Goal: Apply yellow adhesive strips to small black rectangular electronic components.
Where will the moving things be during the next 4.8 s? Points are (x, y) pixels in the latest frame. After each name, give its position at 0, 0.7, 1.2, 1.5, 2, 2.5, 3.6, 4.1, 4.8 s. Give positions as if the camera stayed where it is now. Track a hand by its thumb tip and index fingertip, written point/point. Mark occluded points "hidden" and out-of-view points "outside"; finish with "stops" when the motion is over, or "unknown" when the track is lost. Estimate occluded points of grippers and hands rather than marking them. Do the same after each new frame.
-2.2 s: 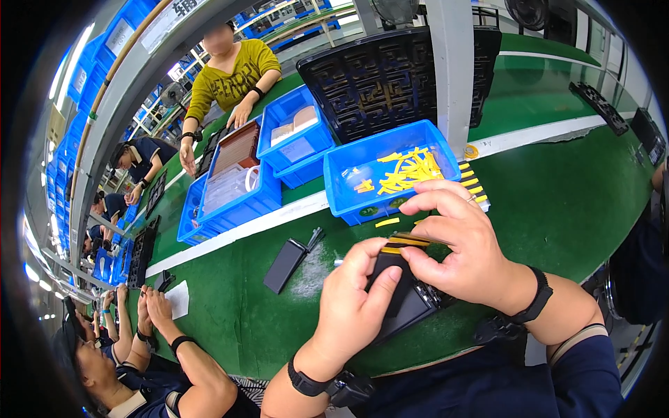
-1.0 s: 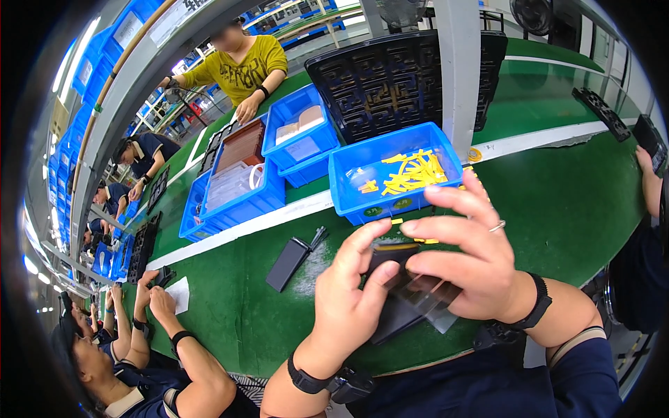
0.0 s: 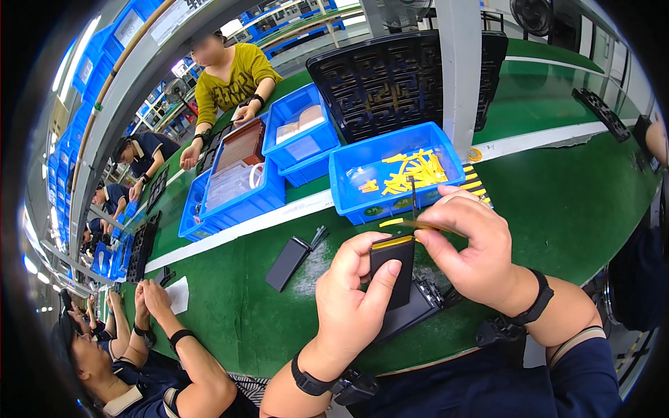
black rectangular component with ribbon cable: (392, 273) (389, 271) (387, 273) (391, 274) (391, 272) (390, 273) (392, 276) (391, 278) (288, 262)
sheet of yellow and black adhesive strips: (429, 226) (436, 205) (437, 214) (434, 223) (430, 230) (426, 245) (433, 180) (425, 191) (405, 222)
left hand: (397, 262)/(384, 236) (392, 260)/(380, 235) (390, 261)/(380, 236) (393, 263)/(383, 237) (395, 262)/(382, 235) (392, 257)/(386, 233) (373, 251)/(383, 246) (373, 250)/(382, 243) (377, 249)/(373, 217)
right hand: (426, 230)/(429, 225) (418, 232)/(409, 208) (417, 238)/(414, 214) (418, 241)/(418, 222) (419, 237)/(421, 227) (415, 251)/(422, 246) (429, 210)/(419, 197) (427, 212)/(418, 213) (408, 242)/(404, 194)

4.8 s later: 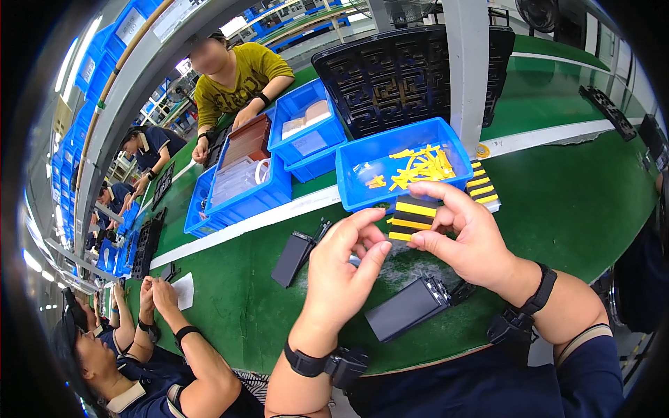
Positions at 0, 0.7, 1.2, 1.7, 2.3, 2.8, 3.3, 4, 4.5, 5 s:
black rectangular component with ribbon cable: (405, 309) (405, 309) (405, 277) (406, 276) (410, 278) (405, 272) (397, 265) (398, 268) stops
sheet of yellow and black adhesive strips: (413, 218) (429, 214) (427, 234) (433, 238) (428, 238) (430, 225) (419, 253) (427, 228) (431, 235) (433, 236)
left hand: (384, 246)/(380, 213) (418, 299)/(406, 272) (407, 263)/(400, 245) (406, 258)/(403, 241) (415, 268)/(409, 242) (401, 262)/(397, 240) (393, 261)/(392, 238) (392, 254)/(387, 228) (397, 255)/(389, 231) (407, 261)/(396, 236)
right hand: (415, 239)/(411, 190) (427, 225)/(414, 206) (423, 245)/(418, 231) (427, 242)/(420, 234) (421, 246)/(424, 232) (437, 230)/(437, 224) (428, 250)/(429, 246) (433, 234)/(434, 227) (432, 233)/(435, 227) (429, 239)/(432, 232)

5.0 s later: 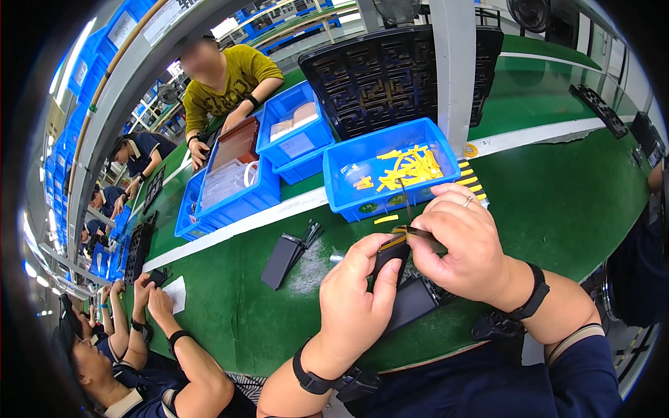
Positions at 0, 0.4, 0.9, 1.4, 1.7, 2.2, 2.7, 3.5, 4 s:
black rectangular component with ribbon cable: (390, 265) (382, 260) (388, 264) (385, 266) (393, 269) (392, 270) (392, 271) (280, 258) (280, 258)
sheet of yellow and black adhesive strips: (421, 235) (428, 189) (418, 229) (428, 173) (440, 163) (432, 168) (428, 178) (404, 233) (415, 216)
left hand: (396, 261)/(384, 236) (377, 250)/(368, 228) (392, 256)/(383, 231) (382, 252)/(376, 233) (389, 262)/(383, 243) (388, 255)/(385, 236) (387, 256)/(385, 235) (380, 250)/(375, 221) (340, 249)/(333, 237)
right hand: (417, 238)/(419, 231) (423, 202)/(421, 190) (414, 232)/(418, 224) (425, 188)/(425, 129) (430, 193)/(423, 181) (425, 199)/(412, 193) (425, 201)/(416, 204) (406, 249)/(393, 181) (416, 221)/(414, 210)

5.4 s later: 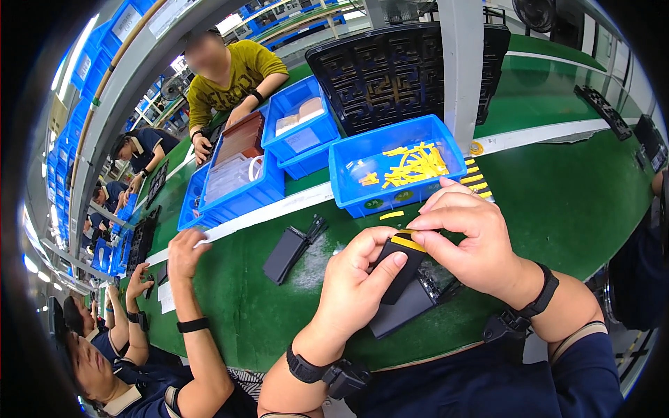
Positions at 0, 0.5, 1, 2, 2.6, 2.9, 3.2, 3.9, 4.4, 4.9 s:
black rectangular component with ribbon cable: (398, 270) (399, 267) (403, 257) (387, 253) (385, 261) (387, 264) (386, 264) (386, 264) (391, 265) (395, 259)
sheet of yellow and black adhesive strips: (414, 238) (416, 234) (420, 230) (396, 233) (402, 225) (404, 225) (404, 225) (411, 221) (415, 222) (419, 227)
left hand: (402, 255)/(397, 236) (403, 255)/(399, 236) (406, 250)/(402, 229) (389, 246)/(383, 225) (384, 246)/(381, 223) (388, 246)/(385, 224) (386, 245)/(383, 223) (383, 243)/(382, 220) (390, 246)/(389, 224) (399, 252)/(389, 228)
right hand: (421, 236)/(417, 229) (417, 237)/(417, 227) (432, 241)/(435, 231) (421, 245)/(419, 240) (426, 225)/(422, 221) (426, 226)/(424, 221) (425, 226)/(423, 220) (429, 222)/(427, 219) (423, 231)/(421, 222) (423, 230)/(426, 226)

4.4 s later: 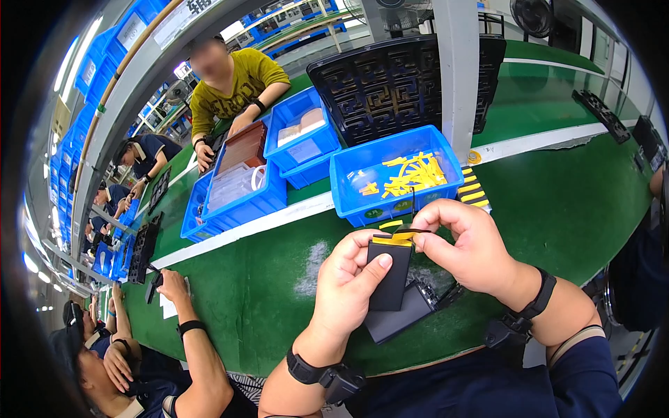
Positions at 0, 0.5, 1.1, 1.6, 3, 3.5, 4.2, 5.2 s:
black rectangular component with ribbon cable: (389, 274) (393, 269) (382, 272) (388, 276) (291, 269) stops
black rectangular component with ribbon cable: (402, 315) (402, 315) (402, 315) (402, 315) (402, 315) (402, 315) (393, 276) (393, 274)
sheet of yellow and black adhesive strips: (412, 232) (416, 237) (429, 186) (431, 182) (392, 253) (410, 232) (407, 250) (406, 248)
left hand: (388, 256)/(387, 234) (396, 261)/(387, 238) (377, 251)/(378, 235) (381, 256)/(383, 243) (384, 256)/(380, 238) (394, 277)/(380, 256) (396, 265)/(391, 251) (399, 265)/(396, 248)
right hand: (420, 241)/(418, 232) (420, 240)/(422, 236) (425, 201)/(417, 165) (425, 207)/(416, 199) (403, 255)/(387, 230) (416, 231)/(414, 221) (412, 242)/(410, 237) (412, 252)/(417, 241)

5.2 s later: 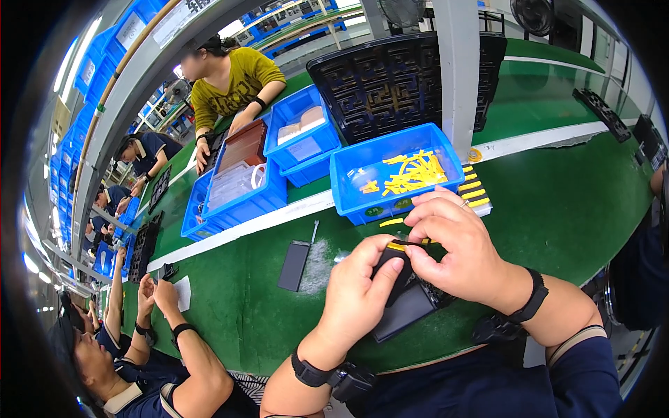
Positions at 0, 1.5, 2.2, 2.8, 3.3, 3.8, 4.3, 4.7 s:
black rectangular component with ribbon cable: (395, 272) (392, 271) (385, 269) (387, 268) (389, 267) (390, 266) (381, 262) (392, 271)
left hand: (401, 263)/(398, 245) (395, 260)/(388, 233) (385, 253)/(380, 232) (387, 251)/(384, 232) unknown
right hand: (414, 250)/(419, 239) (416, 252)/(418, 249) (418, 234)/(420, 231) (420, 232)/(420, 228) (417, 236)/(417, 228) (416, 243)/(419, 237) (443, 177)/(440, 169) (428, 202)/(419, 189)

